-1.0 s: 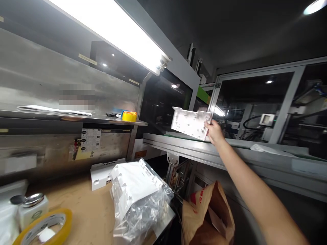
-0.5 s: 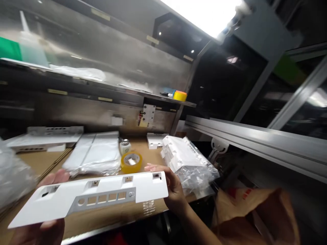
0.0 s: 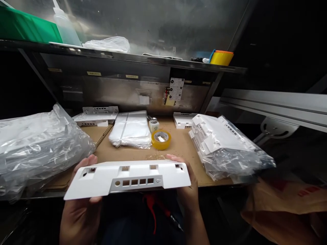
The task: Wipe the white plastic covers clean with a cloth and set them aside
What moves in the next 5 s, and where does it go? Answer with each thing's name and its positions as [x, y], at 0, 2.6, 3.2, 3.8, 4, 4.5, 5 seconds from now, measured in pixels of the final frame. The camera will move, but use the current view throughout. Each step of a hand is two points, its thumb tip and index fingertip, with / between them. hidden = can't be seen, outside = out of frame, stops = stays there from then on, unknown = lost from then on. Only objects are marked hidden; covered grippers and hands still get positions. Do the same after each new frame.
white plastic router cover: [130, 178] [104, 177] [109, 178] [115, 175] [115, 174] [106, 174] [109, 171]
small white cloth: hidden [118, 170] [114, 186] [114, 189] [109, 200] [97, 209] [126, 186]
left hand: [103, 183]/[90, 160] [64, 201]/[69, 172] [75, 199]/[77, 174] [85, 189]/[93, 170] [84, 188]/[95, 169] [83, 189]/[90, 169] [77, 185]/[83, 168]
right hand: [172, 171]/[172, 160] [121, 172]/[117, 167] [118, 186]/[114, 180] [116, 190]/[112, 185] [111, 200]/[106, 197] [97, 211]/[92, 206] [128, 186]/[125, 183]

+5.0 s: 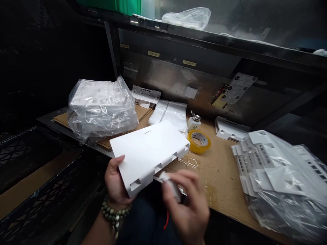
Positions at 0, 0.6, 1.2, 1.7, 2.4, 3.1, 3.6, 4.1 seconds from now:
white plastic router cover: [148, 153] [166, 173] [167, 175] [179, 167] [163, 159] [147, 153] [144, 159] hidden
small white cloth: [169, 182] [220, 170] [225, 178] [245, 190] [153, 200] [213, 175] [206, 170] [229, 154]
left hand: [124, 155]/[129, 141] [143, 164]/[144, 158] [156, 185]/[160, 180] [107, 165]/[143, 143] [145, 152]/[144, 139] [117, 147]/[128, 140] [119, 144]/[127, 141] unknown
right hand: [169, 182]/[169, 178] [224, 168]/[216, 166] [233, 171]/[221, 169] [256, 185]/[238, 184] [156, 203]/[155, 195] [205, 172]/[205, 169] [204, 170]/[201, 167] [224, 151]/[221, 148]

